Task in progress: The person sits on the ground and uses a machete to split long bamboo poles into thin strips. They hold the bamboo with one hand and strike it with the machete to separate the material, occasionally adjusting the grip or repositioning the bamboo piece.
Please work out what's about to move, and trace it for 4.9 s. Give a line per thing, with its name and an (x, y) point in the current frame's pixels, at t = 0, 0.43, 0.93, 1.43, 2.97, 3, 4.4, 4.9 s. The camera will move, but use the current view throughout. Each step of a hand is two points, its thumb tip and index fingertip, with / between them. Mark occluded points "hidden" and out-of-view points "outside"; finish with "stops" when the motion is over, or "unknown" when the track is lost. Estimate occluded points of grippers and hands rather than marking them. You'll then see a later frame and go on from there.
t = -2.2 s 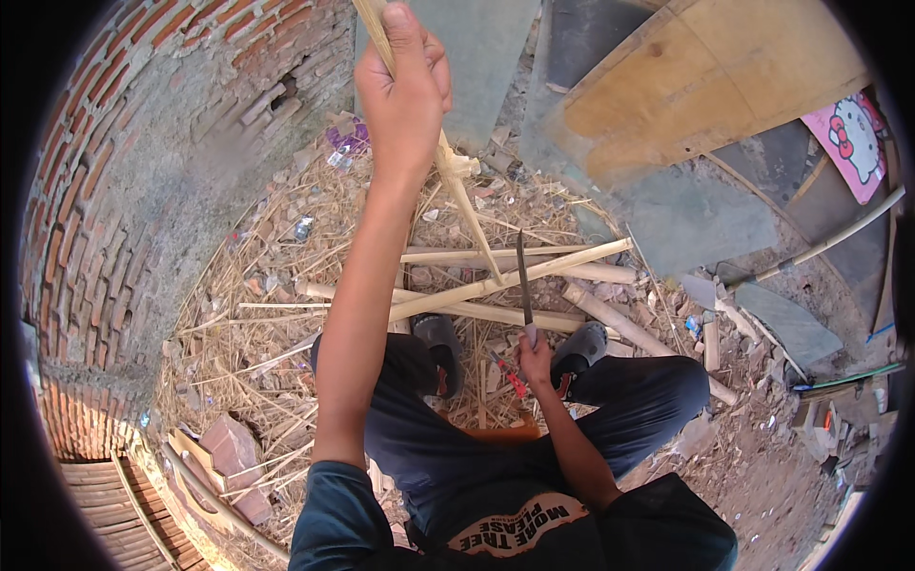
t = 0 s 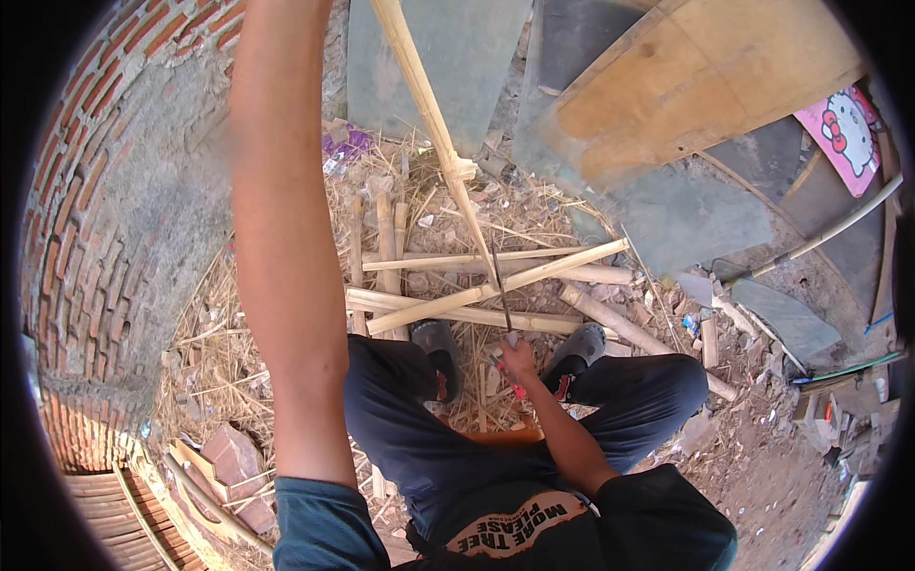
long split bamboo slat: (442, 143) (434, 141) (424, 143) (462, 134) (420, 160) (422, 160) (400, 182) (324, 183)
machete: (503, 297) (506, 303) (508, 299) (536, 277) (519, 284) (526, 274) (510, 323) (507, 320)
right hand: (504, 341)/(506, 352) (507, 344)/(511, 351) (502, 349)/(505, 357) (512, 332)/(515, 342) (506, 343)/(512, 347) (508, 331)/(514, 335) (508, 370)/(515, 373) (506, 370)/(507, 376)

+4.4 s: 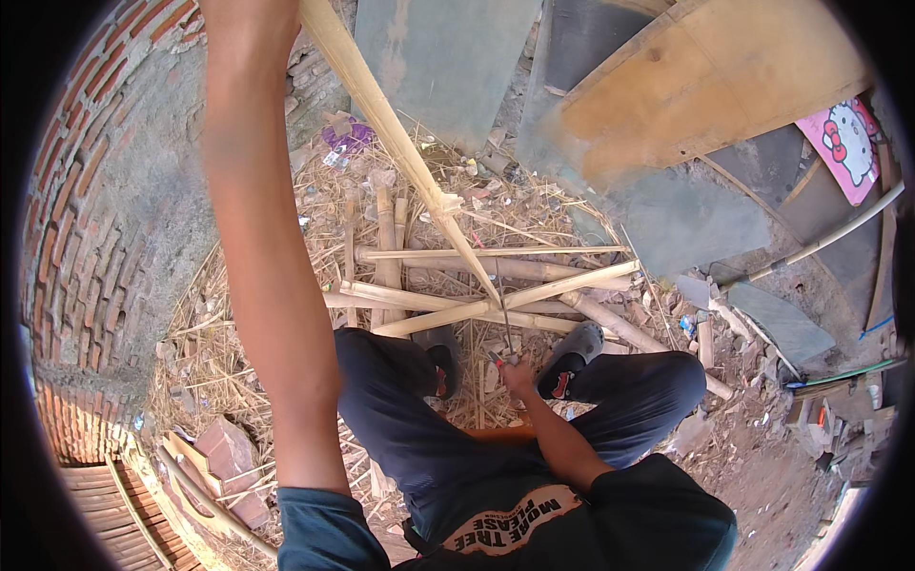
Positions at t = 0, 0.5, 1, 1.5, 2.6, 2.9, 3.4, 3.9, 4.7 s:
long split bamboo slat: (415, 166) (335, 164) (319, 192) (377, 163) (328, 182) (365, 173) (351, 180) (346, 183) (367, 156)
machete: (506, 317) (503, 314) (501, 313) (531, 298) (534, 292) (512, 302) (503, 317) (503, 302) (516, 283)
round bamboo pole: (510, 268) (510, 268) (510, 268) (510, 268) (510, 268) (510, 268) (510, 268) (510, 268) (516, 217)
thin bamboo sliver: (493, 253) (493, 253) (493, 253) (493, 253) (493, 253) (493, 253) (493, 253) (501, 237) (504, 189)
right hand: (504, 364)/(510, 367) (502, 364)/(502, 370) (500, 364)/(501, 366) (505, 349)/(509, 355) (508, 345)/(513, 347) (510, 348)/(511, 352) (513, 351)/(511, 359) (505, 322)/(500, 327) (511, 305)/(513, 314)

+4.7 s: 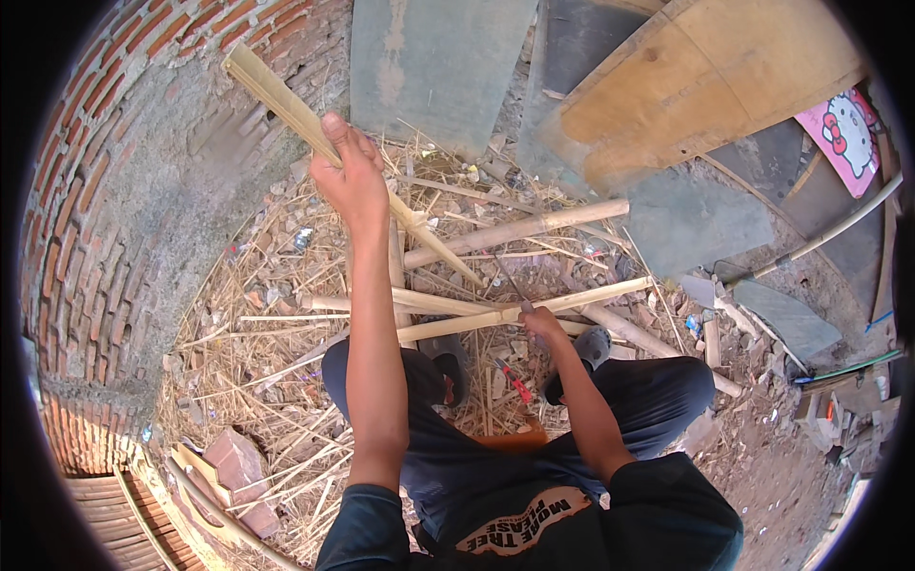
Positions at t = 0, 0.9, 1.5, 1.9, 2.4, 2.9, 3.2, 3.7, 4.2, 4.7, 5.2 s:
long split bamboo slat: (365, 178) (353, 205) (350, 204) (352, 198) (349, 205) (355, 181) (348, 188) (282, 200) (291, 164) (269, 288) (266, 276)
machete: (518, 293) (604, 260) (638, 234) (641, 236) (643, 284) (594, 263) (503, 312) (517, 336) (507, 339) (537, 307) (528, 349)
round bamboo pole: (512, 231) (513, 222) (513, 222) (510, 216) (474, 269) stops
left hand: (319, 121)/(354, 160) (298, 143)/(325, 180) (291, 147)/(318, 182) (292, 146)/(320, 181) (299, 147)/(326, 183) (324, 123)/(352, 163) (317, 136)/(347, 176) (205, 134)/(244, 169) (218, 94)/(263, 131) (156, 218)/(236, 267) (128, 214)/(213, 257)
right hand: (514, 315)/(516, 324) (595, 272)/(594, 284) (641, 243)/(648, 262) (651, 255)/(659, 267) (652, 296)/(664, 304) (598, 306)/(605, 305) (513, 356)/(520, 356) (517, 363)/(527, 361) (512, 364)/(521, 363) (534, 346)/(543, 347) (546, 386)/(557, 379)

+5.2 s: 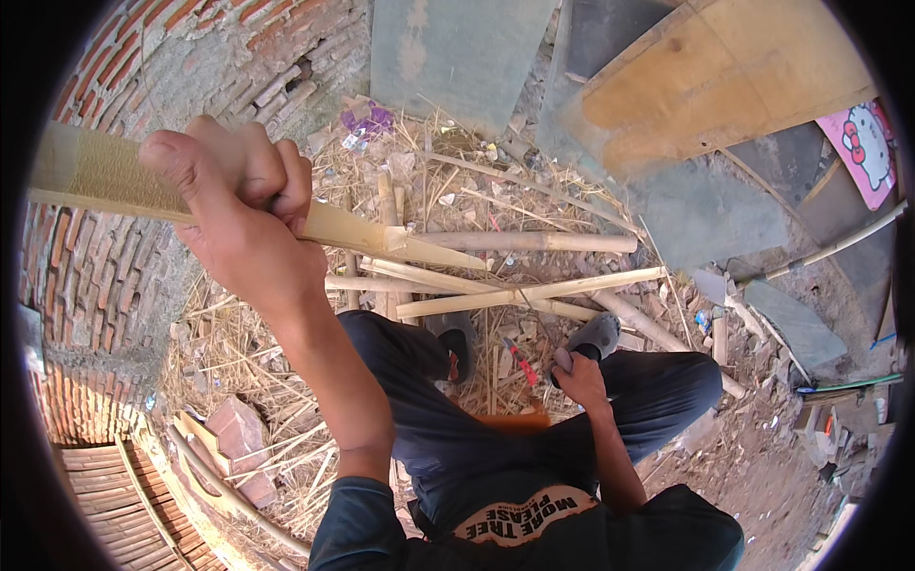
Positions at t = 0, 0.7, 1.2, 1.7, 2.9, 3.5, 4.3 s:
long split bamboo slat: (286, 214) (291, 275) (342, 216) (379, 190) (359, 225) (369, 207) (358, 239)
machete: (543, 328) (528, 294) (533, 264) (536, 306) (552, 343) (523, 332) (536, 339)
pale split bamboo strip: (530, 293) (529, 281) (530, 260) (541, 258) stops
pale split bamboo strip: (483, 290) (487, 276) (497, 250) (508, 252) stops
left hand: (149, 141)/(232, 193) (166, 213)/(248, 258) (312, 156)/(354, 209) (353, 133)/(391, 186) (310, 162)/(342, 199) (326, 145)/(358, 189) (289, 188)/(327, 216)
right hand: (557, 368)/(569, 362) (543, 301)/(556, 302) (546, 271)/(561, 278) (532, 348)/(536, 350) (561, 372)/(572, 374) (531, 373)/(542, 372) (535, 365)/(538, 378)

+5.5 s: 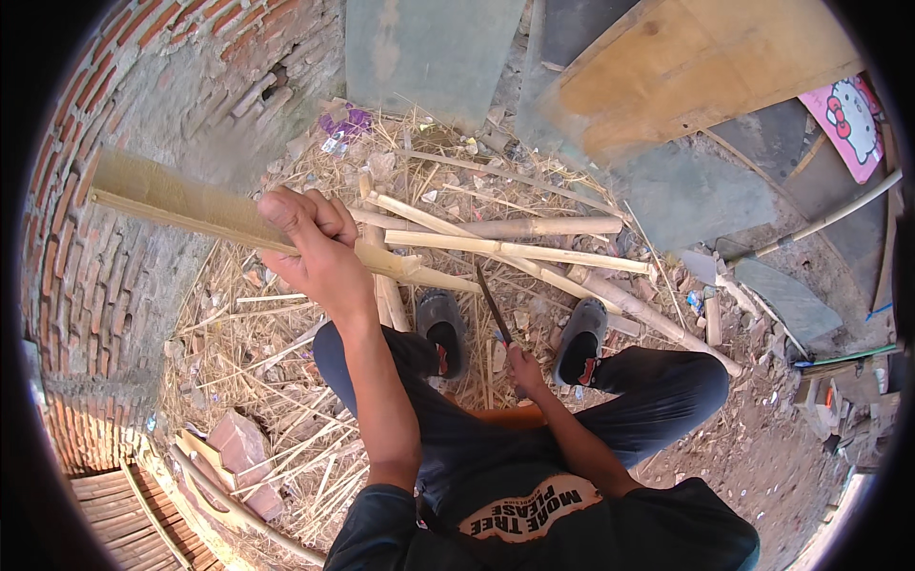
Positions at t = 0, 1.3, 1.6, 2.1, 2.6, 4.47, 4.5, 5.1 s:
long split bamboo slat: (307, 240) (315, 211) (314, 216) (309, 217) (308, 221) (278, 298) (287, 310) (409, 316)
machete: (497, 317) (499, 316) (509, 291) (497, 322) (504, 267) (521, 273) (537, 259) (663, 214)
left hand: (267, 189)/(308, 232) (281, 151)/(321, 196) (265, 161)/(312, 202) (280, 158)/(321, 203) (252, 168)/(308, 208) (132, 305)/(175, 314) (121, 335)/(160, 340) (161, 405)/(181, 410)
right hand: (513, 345)/(506, 359) (510, 349)/(516, 356) (506, 344)/(512, 345) (510, 346)/(502, 362) (503, 328)/(500, 332) (514, 320)/(513, 330) (516, 313)/(514, 322) (631, 224)/(605, 217)

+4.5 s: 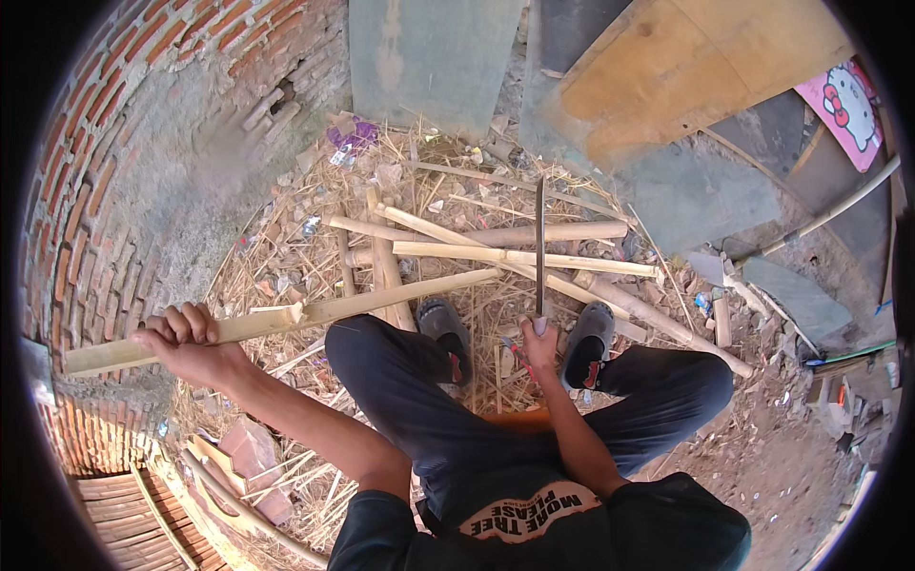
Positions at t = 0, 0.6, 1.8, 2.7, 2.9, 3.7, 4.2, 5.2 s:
long split bamboo slat: (293, 315) (411, 321) (386, 252) (632, 136) (596, 129) (460, 154) (406, 135) (425, 129)
machete: (540, 264) (662, 214) (667, 223) (765, 16) outside outside (602, 202) (483, 266)
left hand: (133, 338)/(171, 343) (171, 409)/(191, 414) (145, 277)/(168, 268) (561, 166)/(532, 100) (600, 193)/(576, 108) (482, 116)/(513, 112) (415, 76)/(439, 59) outside
right hand: (521, 318)/(520, 327) (630, 226)/(605, 219) (646, 240)/(619, 234) (723, 6)/outside outside (519, 7)/(511, 41) (582, 249)/(581, 276) (479, 319)/(482, 341)

